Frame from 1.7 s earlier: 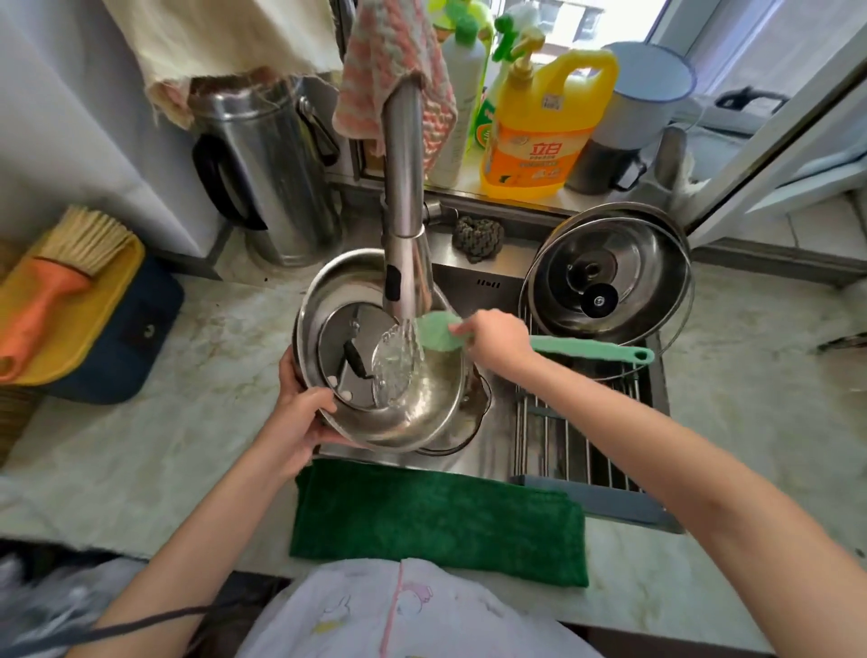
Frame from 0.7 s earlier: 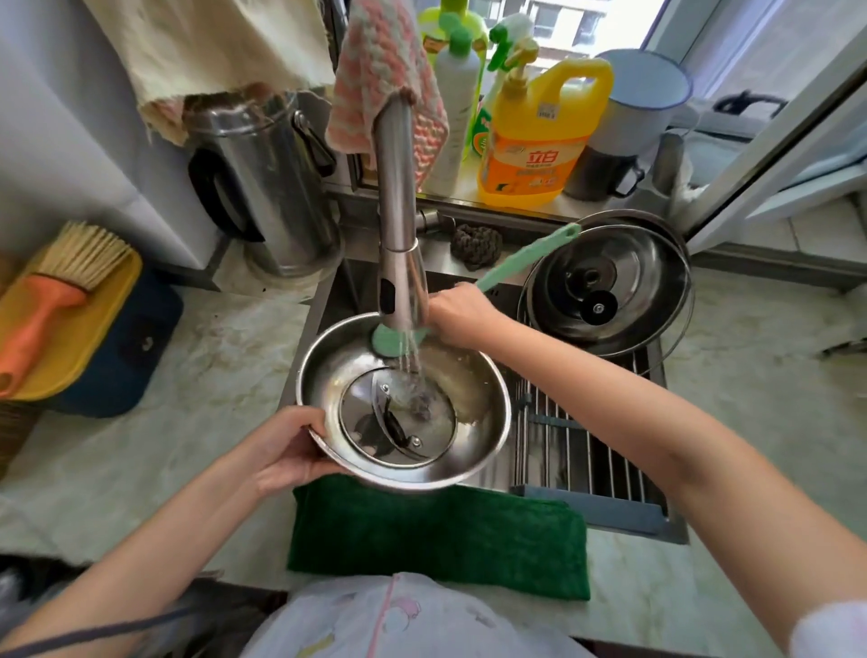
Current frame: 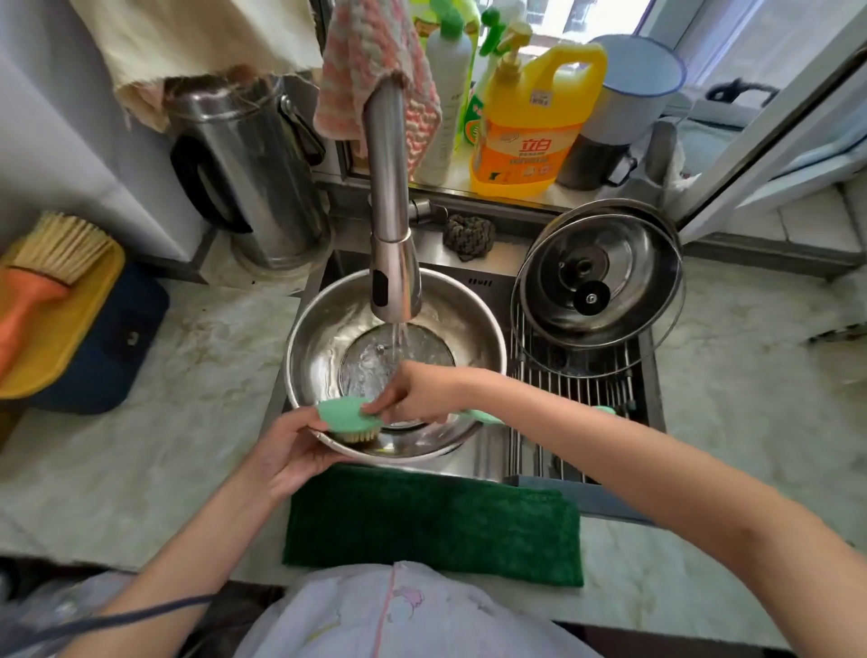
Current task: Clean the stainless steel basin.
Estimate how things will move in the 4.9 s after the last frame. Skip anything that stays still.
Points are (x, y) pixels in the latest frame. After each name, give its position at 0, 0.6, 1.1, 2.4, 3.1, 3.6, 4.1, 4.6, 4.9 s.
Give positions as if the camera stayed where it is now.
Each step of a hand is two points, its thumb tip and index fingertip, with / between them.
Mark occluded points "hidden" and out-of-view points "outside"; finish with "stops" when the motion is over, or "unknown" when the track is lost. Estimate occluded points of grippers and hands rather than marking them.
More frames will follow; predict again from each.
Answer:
domed steel lid with glass center: (396, 366) (388, 349) (399, 344) (476, 321) (530, 285) (484, 342) (396, 356) (359, 351) (356, 338)
green long-handled dish brush: (463, 412) (539, 402) (474, 438) (566, 304) (612, 349) (605, 339) (488, 384) (528, 349) (524, 396)
left hand: (338, 438)/(363, 405) (345, 407)/(352, 381) (360, 379)/(327, 314) (429, 418)/(438, 394) (427, 412)/(434, 390) (410, 411)/(428, 406) (341, 430)/(364, 413) (316, 417)/(322, 386) (318, 406)/(310, 372)
right hand: (386, 412)/(366, 411) (441, 408)/(442, 411) (424, 416)/(411, 408) (548, 292)/(548, 257) (551, 323)/(579, 286) (582, 316)/(581, 298) (422, 366)/(399, 332) (449, 353)/(450, 345) (441, 380)/(440, 373)

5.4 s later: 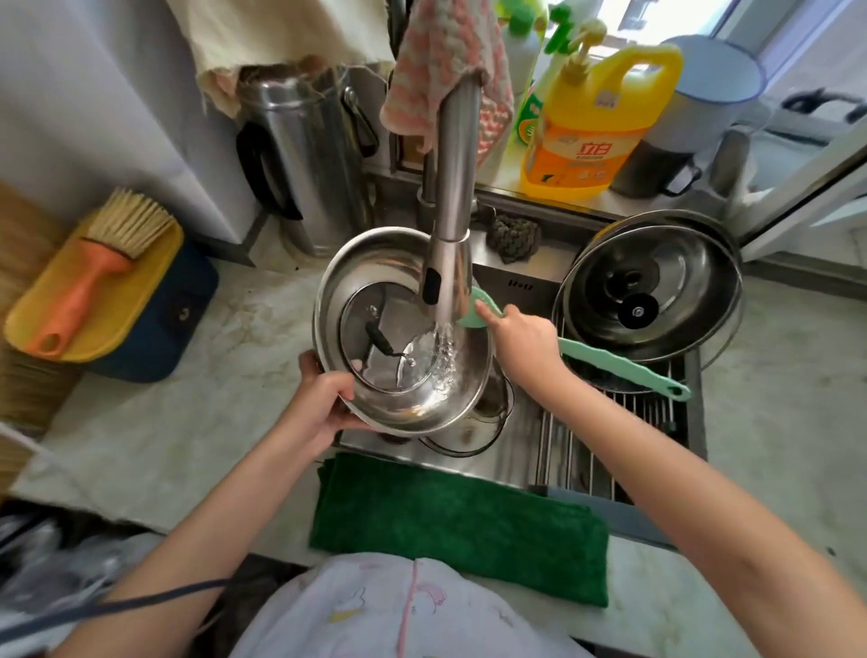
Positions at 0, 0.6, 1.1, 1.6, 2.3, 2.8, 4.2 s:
domed steel lid with glass center: (400, 332) (384, 331) (432, 360) (428, 374) (440, 386) (417, 360) (486, 353)
green long-handled dish brush: (566, 347) (511, 430) (468, 312) (572, 305) (578, 305) (538, 410) (573, 398)
left hand: (353, 395)/(347, 360) (341, 402)/(335, 369) (367, 432)/(393, 408) (366, 426)/(392, 406) (383, 435)/(397, 410) (375, 419)/(391, 397) (416, 362)/(439, 321)
right hand: (502, 333)/(478, 306) (423, 410)/(423, 412) (428, 327)/(397, 313) (491, 315)/(477, 304) (507, 328)/(482, 315) (482, 390)/(511, 359) (561, 350)/(555, 359)

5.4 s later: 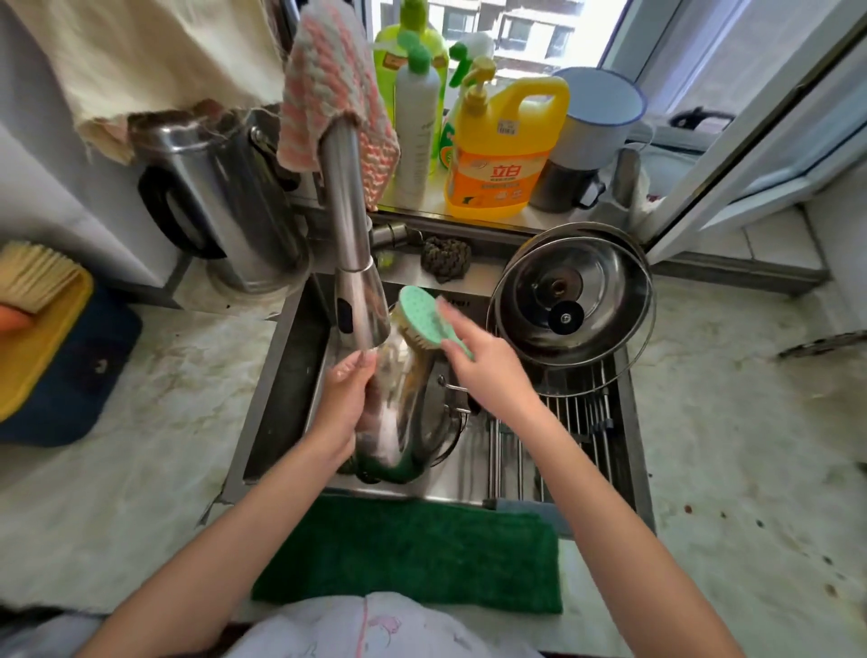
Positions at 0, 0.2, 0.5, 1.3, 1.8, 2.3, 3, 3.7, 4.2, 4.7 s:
domed steel lid with glass center: (401, 400) (388, 407) (375, 409) (388, 409) (397, 397) (383, 397) (378, 394) (410, 385) (419, 388) (441, 362)
green long-handled dish brush: (485, 377) (488, 382) (489, 380) (481, 375) (477, 404) (498, 448) (530, 448) (489, 458) (492, 410) (507, 380)
left hand: (371, 352)/(392, 348) (360, 361)/(380, 364) (344, 367)/(360, 379) (322, 364)/(344, 364) (324, 373)/(354, 370) (303, 388)/(332, 379) (293, 397)/(319, 386) (326, 388)/(355, 379) (332, 367)/(354, 361) (359, 375)/(375, 367)
right hand: (444, 342)/(442, 294) (426, 341)/(403, 320) (420, 344)/(395, 328) (412, 341)/(394, 322) (393, 356)/(376, 328) (432, 407)/(407, 383) (473, 401)/(461, 372) (510, 372)/(471, 382) (509, 352)/(485, 356) (524, 325)/(505, 336)

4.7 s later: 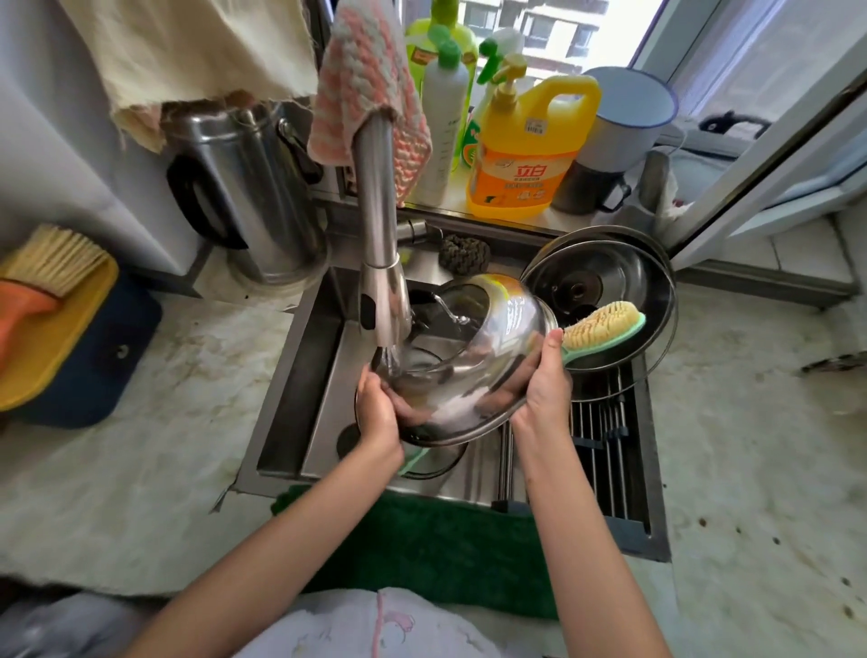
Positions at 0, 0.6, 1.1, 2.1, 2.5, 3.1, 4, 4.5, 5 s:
domed steel lid with glass center: (458, 361) (453, 339) (449, 408) (436, 425) (445, 426) (467, 372) (443, 386) (441, 379) (476, 365)
green long-handled dish brush: (526, 383) (498, 362) (475, 403) (463, 418) (467, 427) (521, 375) (503, 384) (515, 379) (543, 369)
left hand: (375, 370)/(390, 362) (454, 384)/(410, 359) (407, 351)/(411, 336) (399, 350)/(410, 354) (395, 361)/(410, 367) (387, 377)/(407, 380) (399, 356)/(409, 342) (358, 373)/(379, 378) (386, 371)/(401, 365)
right hand: (545, 328)/(525, 338) (487, 318)/(470, 335) (442, 370)/(446, 398) (432, 402)/(425, 418) (442, 415)/(433, 431) (512, 323)/(495, 334) (509, 330)/(495, 342) (520, 334)/(501, 343) (544, 324)/(525, 334)

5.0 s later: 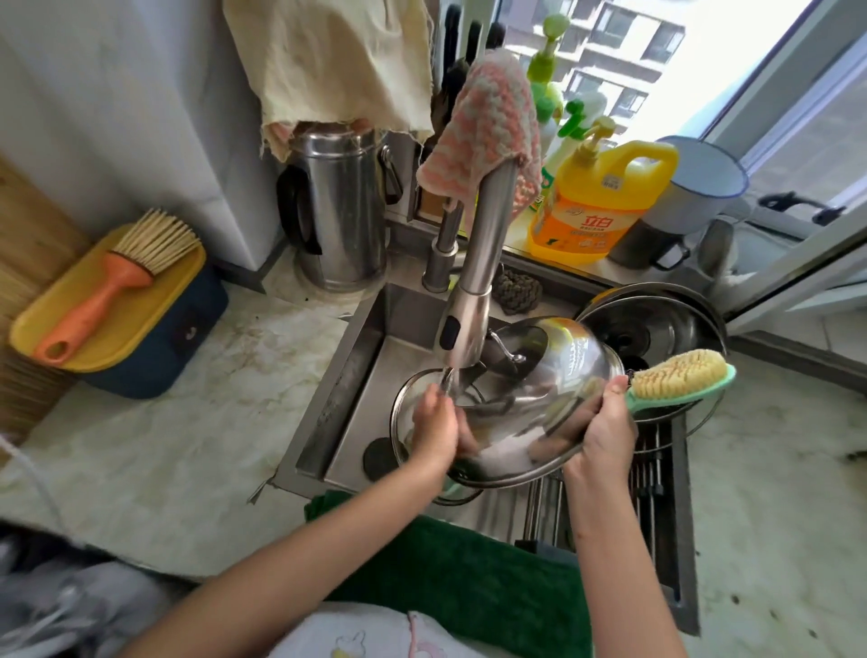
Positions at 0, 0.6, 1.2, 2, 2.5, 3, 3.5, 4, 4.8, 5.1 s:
domed steel lid with glass center: (531, 400) (491, 425) (512, 396) (515, 436) (433, 409) (411, 375) (424, 374) (448, 397) (427, 426) (445, 419)
green long-handled dish brush: (601, 415) (554, 429) (555, 419) (528, 465) (548, 439) (537, 472) (472, 489) (562, 369) (568, 351) (504, 368)
left hand: (439, 392)/(451, 388) (476, 376)/(479, 400) (502, 425)/(479, 379) (448, 376)/(474, 421) (371, 433)/(389, 416) (363, 418)/(358, 364) (379, 411)/(369, 366) (381, 440)/(409, 419) (353, 449)/(384, 444) (381, 442)/(401, 433)
right hand: (608, 371)/(586, 378) (557, 377)/(541, 384) (554, 376)/(534, 391) (489, 455)/(508, 468) (460, 416)/(475, 376) (448, 455)/(440, 453) (420, 453)/(410, 448) (502, 358)/(486, 335) (497, 361)/(477, 349) (457, 365)/(447, 351)

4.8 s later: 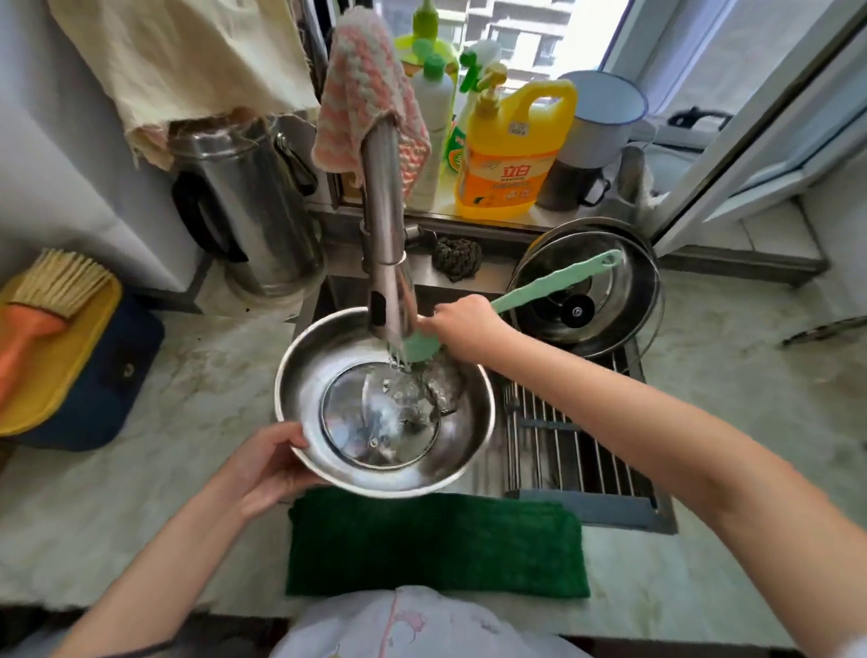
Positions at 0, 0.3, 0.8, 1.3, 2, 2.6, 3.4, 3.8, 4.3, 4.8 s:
domed steel lid with glass center: (385, 403) (399, 392) (375, 359) (391, 340) (426, 355) (452, 341) (558, 314) (601, 336) (602, 359) (596, 374)
green long-handled dish brush: (509, 301) (453, 331) (548, 350) (506, 378) (552, 392) (561, 337) (702, 376) (743, 372) (732, 307) (707, 317)
left hand: (315, 442)/(345, 430) (339, 429)/(360, 416) (331, 411)/(332, 373) (336, 402)/(362, 375) (364, 364)/(351, 297) (387, 388)/(378, 354) (435, 410)/(448, 398) (491, 369)/(460, 308) (514, 334)/(523, 325) (515, 349)/(501, 323)
right hand: (444, 326)/(424, 319) (406, 339)/(394, 328) (468, 333)/(464, 304) (482, 341)/(483, 339) (527, 376)/(529, 380) (537, 309)/(536, 321) (622, 354)/(647, 291) (668, 347)/(663, 316) (662, 295)/(668, 284) (642, 312)/(649, 300)

